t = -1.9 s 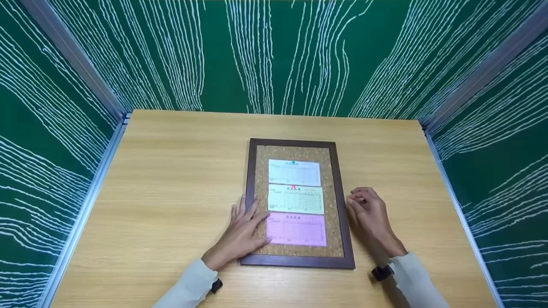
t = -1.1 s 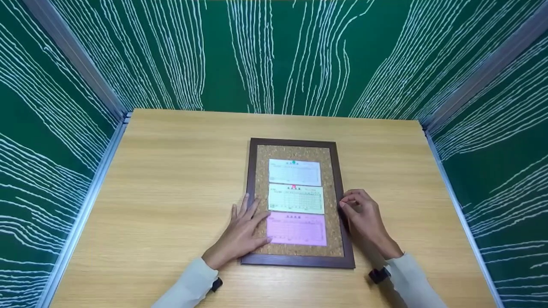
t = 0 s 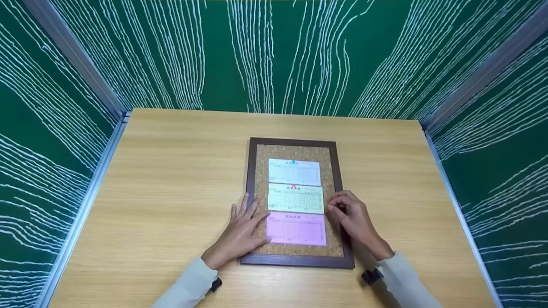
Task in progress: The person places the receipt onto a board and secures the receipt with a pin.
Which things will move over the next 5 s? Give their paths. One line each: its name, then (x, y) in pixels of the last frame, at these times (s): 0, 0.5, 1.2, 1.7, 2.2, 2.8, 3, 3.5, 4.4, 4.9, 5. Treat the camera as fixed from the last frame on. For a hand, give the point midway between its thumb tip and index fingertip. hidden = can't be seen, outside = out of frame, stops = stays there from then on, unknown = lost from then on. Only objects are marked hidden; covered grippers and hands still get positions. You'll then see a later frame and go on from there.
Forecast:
orange push pin: (328, 206) (324, 207) (317, 210) (310, 212) (304, 213) (299, 214) (297, 214) stops
right hand: (339, 205) (334, 206) (328, 209) (321, 212) (315, 213) (309, 213) stops

